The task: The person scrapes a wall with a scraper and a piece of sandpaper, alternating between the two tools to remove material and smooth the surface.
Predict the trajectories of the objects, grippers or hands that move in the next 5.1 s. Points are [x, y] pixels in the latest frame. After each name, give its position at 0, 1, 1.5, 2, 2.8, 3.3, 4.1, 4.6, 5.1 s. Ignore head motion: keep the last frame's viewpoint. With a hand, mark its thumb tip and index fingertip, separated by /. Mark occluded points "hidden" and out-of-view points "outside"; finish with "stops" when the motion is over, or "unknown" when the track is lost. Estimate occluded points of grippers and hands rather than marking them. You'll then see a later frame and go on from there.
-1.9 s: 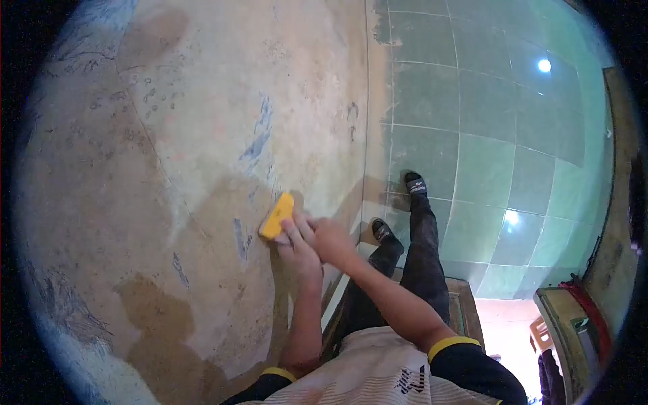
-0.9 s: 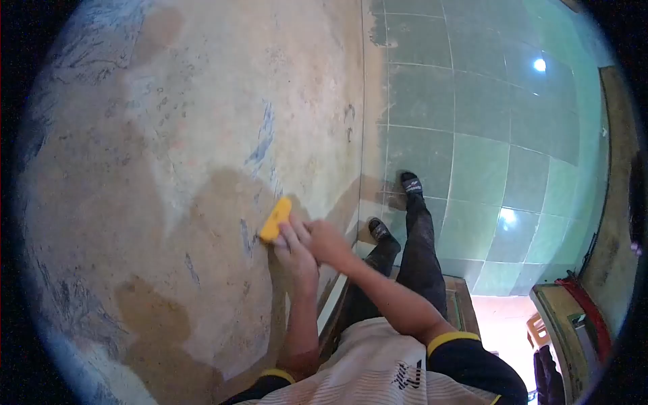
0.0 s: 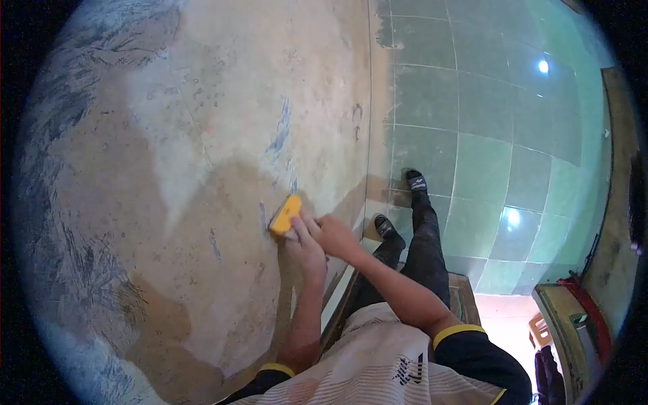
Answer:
yellow scraper: [288, 216] [288, 206] [289, 196] [288, 204] [292, 201] [293, 209] [287, 252] [291, 187] [283, 238]
folded gray sandpaper: [291, 235] [291, 226] [291, 215] [290, 222] [294, 220] [297, 227] [293, 271] [293, 204] [288, 258]
left hand: [294, 219]/[308, 219] [298, 209]/[309, 216] [299, 200]/[309, 212] [296, 201]/[310, 208] [301, 193]/[310, 203] [302, 208]/[315, 215] [296, 252]/[308, 249] [295, 186]/[313, 190] [288, 240]/[305, 236]
right hand: [303, 217]/[311, 229] [303, 209]/[312, 225] [302, 204]/[310, 220] [302, 202]/[313, 220] [307, 202]/[313, 218] [309, 210]/[318, 226] [298, 252]/[315, 262] [301, 189]/[318, 207] [297, 237]/[310, 248]

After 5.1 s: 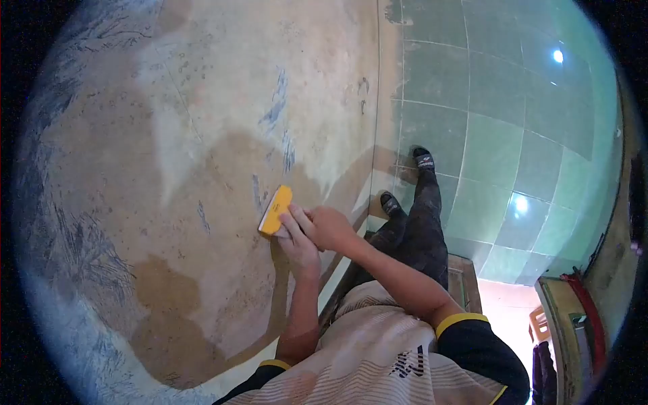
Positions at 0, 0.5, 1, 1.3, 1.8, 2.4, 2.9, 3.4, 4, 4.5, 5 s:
yellow scraper: [278, 212] [280, 190] [280, 129] [273, 201] [285, 93] [273, 199] [290, 56] [281, 193] [279, 185] [298, 132] [327, 254]
folded gray sandpaper: [282, 232] [281, 212] [281, 148] [276, 223] [285, 111] [275, 221] [290, 72] [283, 213] hidden hidden [351, 275]
left hand: [282, 213]/[301, 210] [283, 192]/[303, 193] [286, 127]/[298, 133] [275, 200]/[295, 198] [289, 95]/[303, 102] [275, 198]/[293, 195] [295, 53]/[310, 72] [284, 187]/[302, 187] [278, 184]/[292, 179] [301, 136]/[318, 145] [324, 256]/[340, 250]
right hand: [293, 211]/[307, 223] [292, 190]/[304, 210] [293, 130]/[301, 146] [286, 201]/[296, 213] [294, 93]/[308, 116] [284, 202]/[293, 206] [300, 57]/[311, 85] [293, 199]/[297, 189] [291, 185]/[302, 186] [313, 137]/[323, 156] [367, 261]/[356, 257]

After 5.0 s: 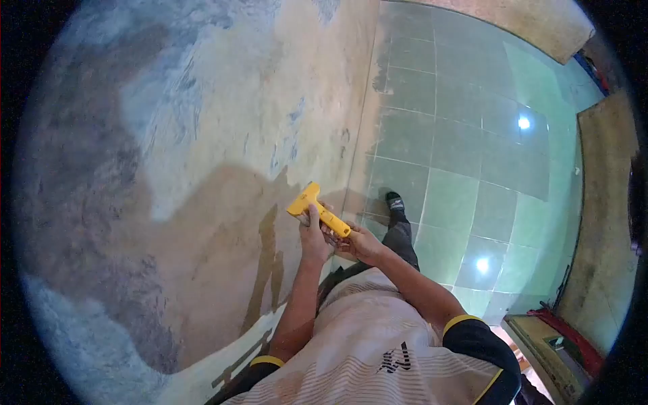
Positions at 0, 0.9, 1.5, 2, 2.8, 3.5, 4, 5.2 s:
yellow scraper: [314, 207] [303, 232] [319, 245] [314, 236] [322, 235] [316, 230] [329, 220] [324, 233]
folded gray sandpaper: [328, 236] [332, 260] [344, 248] [325, 169] [274, 159] [295, 131] [283, 147] [304, 94]
left hand: [312, 206]/[323, 207] [297, 231]/[314, 229] [340, 253]/[329, 254] [324, 236]/[325, 245] [330, 240]/[328, 250] [333, 235]/[330, 248] [334, 221]/[331, 235] [329, 237]/[325, 240]
right hand: [341, 229]/[332, 228] [349, 271]/[352, 263] [347, 264]/[353, 257] [332, 179]/[336, 173] [262, 177]/[281, 156] [278, 152]/[297, 141] [269, 155]/[288, 141] [292, 106]/[309, 97]

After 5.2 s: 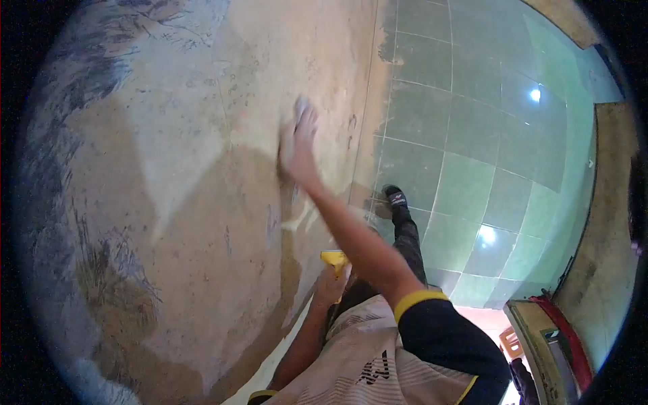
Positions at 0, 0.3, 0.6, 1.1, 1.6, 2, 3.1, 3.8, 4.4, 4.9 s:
yellow scraper: [336, 262] [343, 263] [339, 270] [320, 301] [390, 289] [470, 201] outside outside outside [421, 19]
folded gray sandpaper: [301, 109] [275, 217] [270, 252] [367, 285] [445, 284] [498, 212] [451, 1] outside outside [455, 50]
left hand: [343, 268]/[337, 269] [346, 268]/[343, 272] [339, 274]/[335, 277] [331, 298]/[338, 303] [427, 288]/[408, 295] [495, 206]/[484, 205] outside outside outside [435, 32]/[432, 34]
right hand: [285, 132]/[308, 111] [261, 241]/[284, 199] [275, 264]/[273, 248] [362, 295]/[367, 273] [454, 291]/[463, 269] [516, 240]/[523, 231] outside outside outside outside/[437, 22]

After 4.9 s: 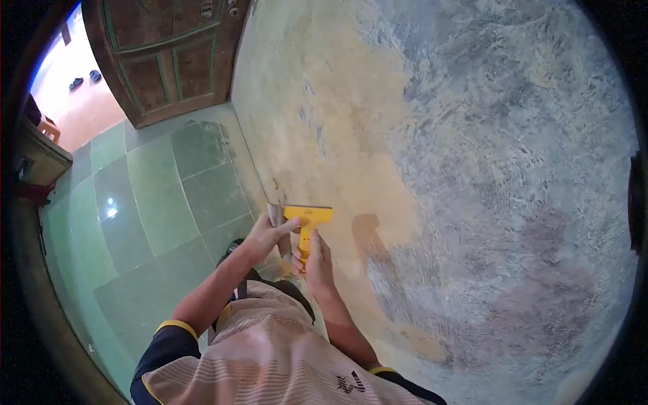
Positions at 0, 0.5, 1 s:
yellow scraper: [308, 225] [346, 269] [371, 278]
folded gray sandpaper: [278, 225] [330, 281] [358, 286]
left hand: [297, 220]/[295, 227] [334, 267]/[339, 269] [367, 275]/[370, 279]
right hand: [318, 232]/[298, 234] [354, 285]/[357, 274] [373, 293]/[386, 275]

